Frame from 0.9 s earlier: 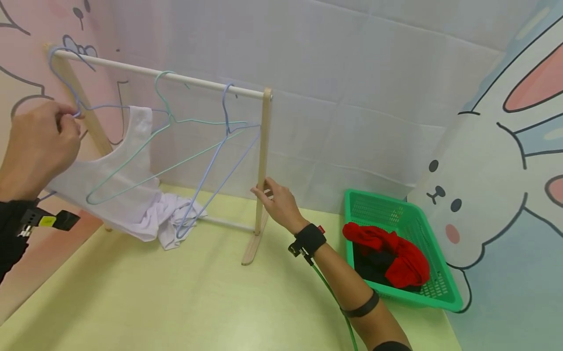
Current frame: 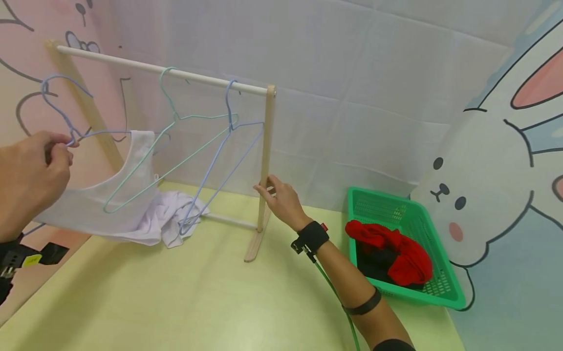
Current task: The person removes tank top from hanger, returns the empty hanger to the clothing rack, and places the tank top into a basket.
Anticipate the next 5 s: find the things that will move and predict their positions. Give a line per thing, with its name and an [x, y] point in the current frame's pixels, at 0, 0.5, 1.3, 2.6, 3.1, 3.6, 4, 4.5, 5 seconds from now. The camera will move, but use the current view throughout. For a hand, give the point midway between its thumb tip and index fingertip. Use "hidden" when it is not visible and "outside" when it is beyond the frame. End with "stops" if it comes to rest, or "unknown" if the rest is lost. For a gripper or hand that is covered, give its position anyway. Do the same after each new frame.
white tank top: [130, 206] [128, 215] [127, 225] [125, 233] [127, 234] [123, 237] stops
blue wire hanger: [82, 154] [75, 171] [75, 194] [72, 207] [73, 209] [76, 214] [82, 215] stops
left hand: [63, 142] [57, 160] [59, 185] [54, 197] [55, 200] [57, 204] [64, 205] stops
right hand: [256, 188] [257, 187] [256, 187] [202, 214] [170, 203] [146, 199] [134, 203] stops

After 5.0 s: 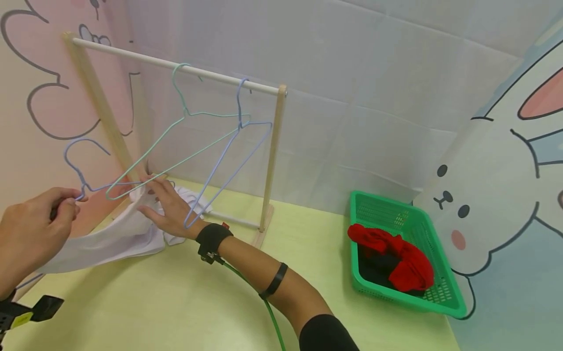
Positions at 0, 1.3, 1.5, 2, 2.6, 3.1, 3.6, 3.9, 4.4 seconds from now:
blue wire hanger: [90, 208] [88, 212] [87, 212] [87, 214] [86, 217] stops
left hand: [72, 197] [71, 203] [70, 203] [70, 205] [71, 207] stops
right hand: [139, 195] [151, 193] [154, 193] [159, 192] [167, 194] [170, 195] [175, 196] stops

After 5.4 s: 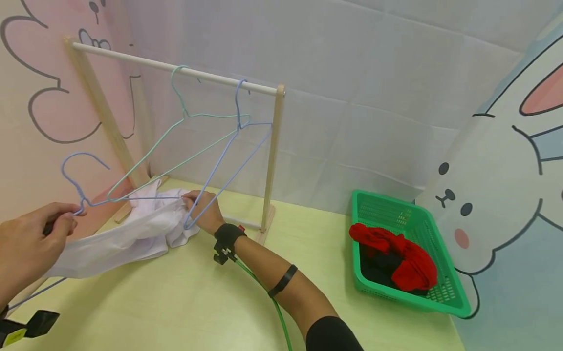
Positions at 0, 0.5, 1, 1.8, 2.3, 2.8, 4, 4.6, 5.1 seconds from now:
white tank top: [135, 236] [135, 236] [134, 236] [136, 236] [137, 239] [138, 239] [140, 229] stops
blue wire hanger: [90, 221] [89, 220] [90, 218] [94, 215] [99, 214] [102, 214] [106, 212] stops
left hand: [73, 211] [72, 210] [74, 209] [79, 204] [83, 203] [86, 204] [90, 202] stops
right hand: [182, 199] [182, 199] [183, 200] [183, 206] [174, 213] [163, 223] [124, 252] [115, 259] [113, 259]

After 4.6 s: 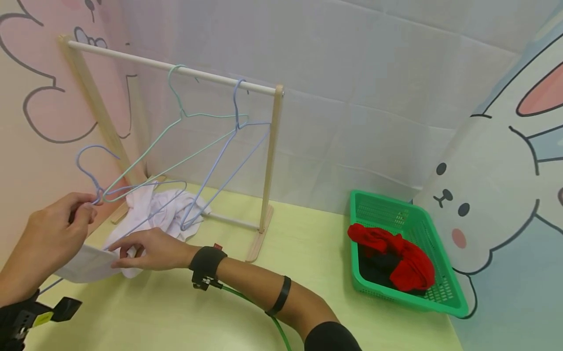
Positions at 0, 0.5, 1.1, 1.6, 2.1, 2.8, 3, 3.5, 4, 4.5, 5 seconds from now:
white tank top: [138, 226] [137, 227] [138, 227] [139, 229] [139, 231] [137, 234] [137, 235] [137, 237] [137, 239] stops
blue wire hanger: [106, 213] [105, 212] [105, 212] [105, 214] [105, 212] [103, 210] [101, 209] [98, 206] [95, 203] [89, 199] [82, 197]
left hand: [91, 203] [89, 203] [91, 202] [92, 203] [90, 202] [89, 202] [88, 201] [83, 196] [80, 193] [73, 191] [66, 190]
right hand: [112, 260] [109, 261] [106, 263] [109, 267] [109, 268] [111, 274] [113, 276] [115, 279] [118, 282] [119, 285] [122, 285]

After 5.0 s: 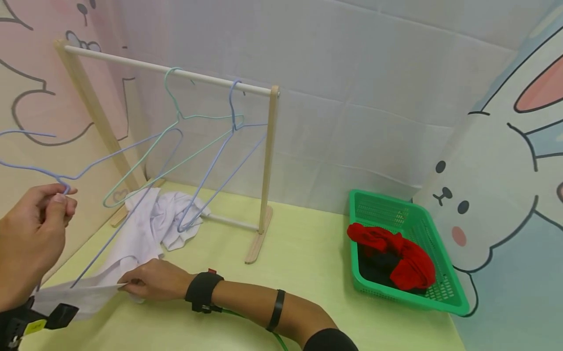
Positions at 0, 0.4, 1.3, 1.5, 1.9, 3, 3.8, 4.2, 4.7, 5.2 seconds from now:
blue wire hanger: [80, 201] [72, 198] [72, 190] [72, 187] [73, 183] [72, 178] [76, 175] [79, 174] [83, 173] [89, 169]
left hand: [63, 193] [54, 189] [54, 178] [56, 174] [57, 170] [54, 166] [58, 165] [60, 164] [66, 163] [71, 159]
right hand: [121, 288] [124, 289] [135, 283] [137, 276] [145, 260] [159, 227] [153, 234] stops

